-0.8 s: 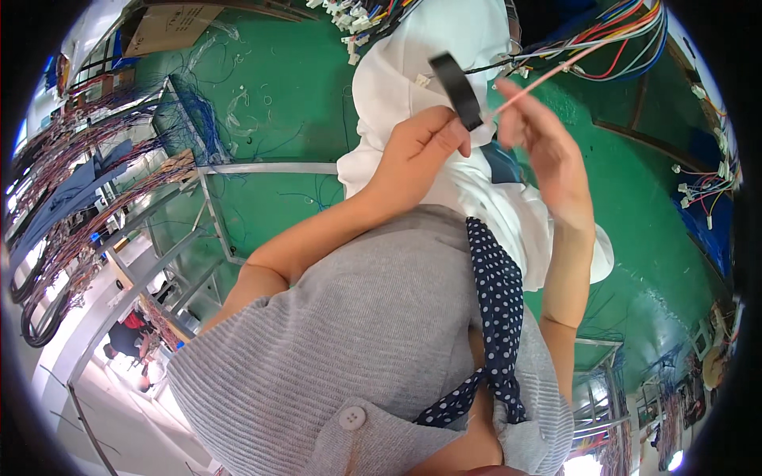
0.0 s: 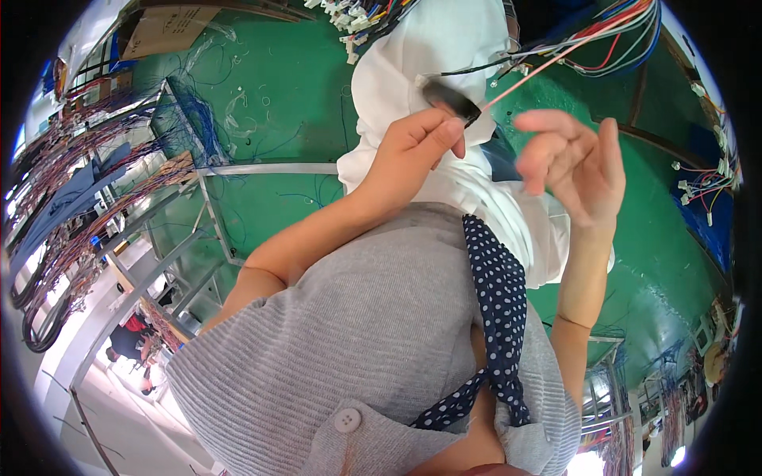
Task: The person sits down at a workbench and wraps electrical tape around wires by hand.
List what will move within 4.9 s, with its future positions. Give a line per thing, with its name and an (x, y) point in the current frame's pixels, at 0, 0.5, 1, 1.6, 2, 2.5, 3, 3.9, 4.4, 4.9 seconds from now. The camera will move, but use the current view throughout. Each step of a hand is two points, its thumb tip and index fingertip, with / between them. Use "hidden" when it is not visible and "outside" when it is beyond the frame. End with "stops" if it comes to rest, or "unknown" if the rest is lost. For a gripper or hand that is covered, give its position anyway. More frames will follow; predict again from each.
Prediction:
black electrical tape roll: (450, 100) (501, 136) (510, 139) (497, 144) (549, 168) (516, 133) (509, 103) (510, 108) (510, 146) (603, 207)
pink wire branch of a multicolored harness: (522, 82) (535, 98) (531, 95) (532, 98) (537, 105) (538, 88) (548, 73) (547, 85) (533, 102) (554, 43)
left hand: (457, 125)/(458, 152) (461, 133)/(452, 166) (453, 126)/(444, 161) (457, 140)/(454, 173) (458, 142)/(444, 169) (452, 146)/(455, 164) (483, 118)/(477, 141) (489, 139)/(489, 159) (454, 137)/(458, 141) (402, 140)/(430, 130)
right hand: (623, 117)/(518, 117) (494, 156)/(475, 112) (498, 164)/(482, 129) (490, 167)/(472, 125) (570, 131)/(505, 141) (499, 159)/(486, 121) (598, 110)/(538, 133) (499, 117)/(495, 76) (490, 146)/(494, 129) (594, 180)/(594, 169)

